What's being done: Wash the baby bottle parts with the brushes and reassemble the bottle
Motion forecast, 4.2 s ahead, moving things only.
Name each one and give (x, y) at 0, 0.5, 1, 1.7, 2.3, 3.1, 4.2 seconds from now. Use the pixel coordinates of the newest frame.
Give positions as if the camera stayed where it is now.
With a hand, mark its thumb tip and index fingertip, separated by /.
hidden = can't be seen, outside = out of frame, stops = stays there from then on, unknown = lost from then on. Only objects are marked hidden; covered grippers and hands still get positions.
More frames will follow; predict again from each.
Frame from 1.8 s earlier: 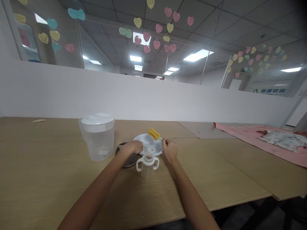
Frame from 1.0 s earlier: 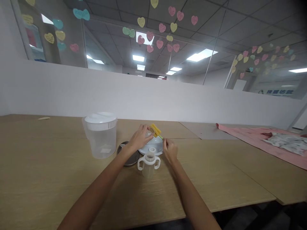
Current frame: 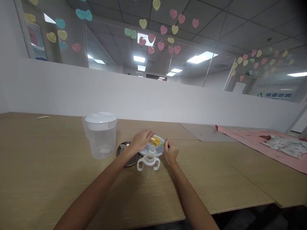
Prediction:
clear plastic bottle cap: (150, 138) (135, 134) (131, 146) hidden hidden hidden hidden
left hand: (154, 134)/(155, 138) (133, 138)/(140, 128) (133, 149)/(136, 141) (147, 144)/(145, 144) (142, 146)/(144, 143) (143, 135)/(148, 131) (142, 138)/(148, 127)

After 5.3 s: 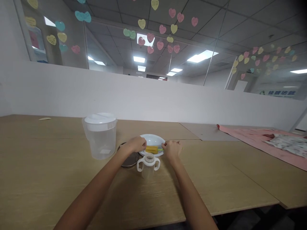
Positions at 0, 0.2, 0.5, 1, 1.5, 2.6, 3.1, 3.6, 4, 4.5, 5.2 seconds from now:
yellow sponge brush with green handle: (160, 150) (160, 150) (160, 147) (163, 144) (165, 144) (160, 138) (166, 137) (165, 137) (165, 137) (165, 138) (166, 134)
white bottle collar ring: (143, 152) (143, 152) (143, 151) (141, 146) (142, 146) (143, 135) (144, 136) (125, 154) (128, 156) stops
left hand: (142, 147)/(144, 150) (142, 149)/(144, 152) (141, 147)/(142, 148) (142, 150)/(143, 148) (142, 150)/(144, 147) (147, 142)/(146, 124) (147, 141)/(148, 126) (131, 154)/(130, 149) (129, 152)/(129, 148) (146, 141)/(145, 143) (150, 169)/(157, 150)
right hand: (164, 143)/(165, 146) (164, 144)/(164, 146) (165, 142)/(166, 145) (169, 143)/(168, 146) (169, 145)/(168, 145) (167, 141)/(162, 141) (172, 140)/(168, 139) (172, 141)/(168, 141) (172, 141)/(168, 141) (172, 140)/(168, 141) (177, 143)/(175, 139)

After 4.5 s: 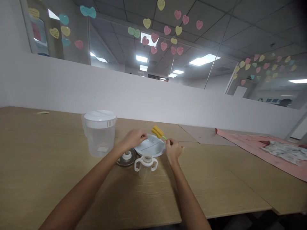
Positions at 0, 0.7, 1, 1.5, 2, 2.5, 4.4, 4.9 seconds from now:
yellow sponge brush with green handle: (165, 139) (172, 138) (172, 144) (160, 137) (162, 142) (178, 161) (175, 159) (175, 159)
clear baby bottle with white handles: (146, 165) (146, 163) (151, 139) (143, 137) (145, 137) (148, 137) (149, 170) (149, 170)
clear nipple with weighted straw: hidden hidden hidden hidden hidden hidden (98, 143) (109, 147)
thin wire straw brush: (150, 147) hidden hidden hidden hidden hidden hidden (171, 130)
left hand: (144, 141)/(143, 143) (148, 170)/(155, 150) (154, 147)/(154, 130) (149, 140)/(157, 133) (149, 140)/(157, 139) (151, 141)/(154, 128) (144, 166)/(151, 137) unknown
right hand: (170, 142)/(166, 142) (175, 144)/(173, 140) (180, 151)/(175, 146) (166, 142)/(163, 137) (167, 149)/(163, 142) (184, 166)/(181, 166) unknown

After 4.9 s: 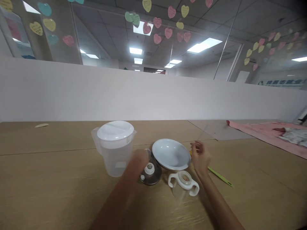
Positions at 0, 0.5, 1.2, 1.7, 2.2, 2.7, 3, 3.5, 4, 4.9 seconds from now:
clear nipple with weighted straw: (136, 166) (144, 165) (171, 136) (180, 147) (179, 150) (186, 151) (185, 152) (189, 155) (189, 155) (195, 162)
thin wire straw brush: (201, 134) (192, 138) (201, 134) (195, 142) (195, 140) (192, 140) (188, 145) (193, 150) (191, 151) (196, 154)
right hand: (194, 144)/(195, 141) (193, 146)/(191, 143) (193, 142)/(192, 140) (192, 142)/(192, 142) (185, 145)/(184, 145) (184, 145)/(183, 146) (181, 148)/(179, 148) (193, 150)/(188, 154) (190, 148)/(188, 157) (195, 149)/(191, 160)

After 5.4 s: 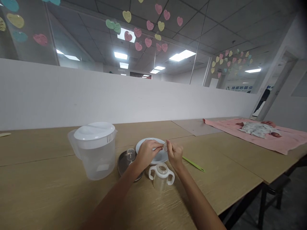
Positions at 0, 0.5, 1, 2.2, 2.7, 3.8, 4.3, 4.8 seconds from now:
clear baby bottle with white handles: (161, 176) (161, 176) (161, 176) (161, 176) (161, 176) (157, 173) stops
clear nipple with weighted straw: (164, 147) (164, 144) (167, 143) (154, 141) (158, 145) (163, 136) (165, 132) (157, 137)
thin wire straw brush: (170, 148) (175, 149) (178, 139) (172, 140) hidden hidden hidden hidden
left hand: (163, 147)/(166, 149) (161, 143)/(163, 143) (168, 145)/(168, 145) (154, 144)/(155, 145) (157, 148)/(158, 148) (162, 175)/(163, 164) (162, 173)/(163, 162) (142, 166)/(143, 156)
right hand: (167, 142)/(167, 152) (184, 142)/(185, 157) (174, 142)/(170, 145) (165, 143)/(167, 136) (158, 146)/(154, 146) (151, 153)/(152, 155) (166, 133)/(164, 132) (158, 138)/(156, 138)

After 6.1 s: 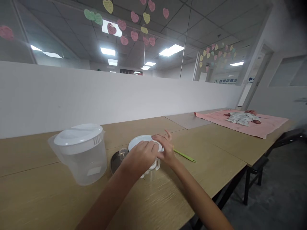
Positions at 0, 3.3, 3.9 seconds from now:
white bottle collar ring: (157, 146) (156, 166) (150, 162)
right hand: (153, 148)/(152, 140) (157, 156)/(154, 154) (155, 160)/(151, 157)

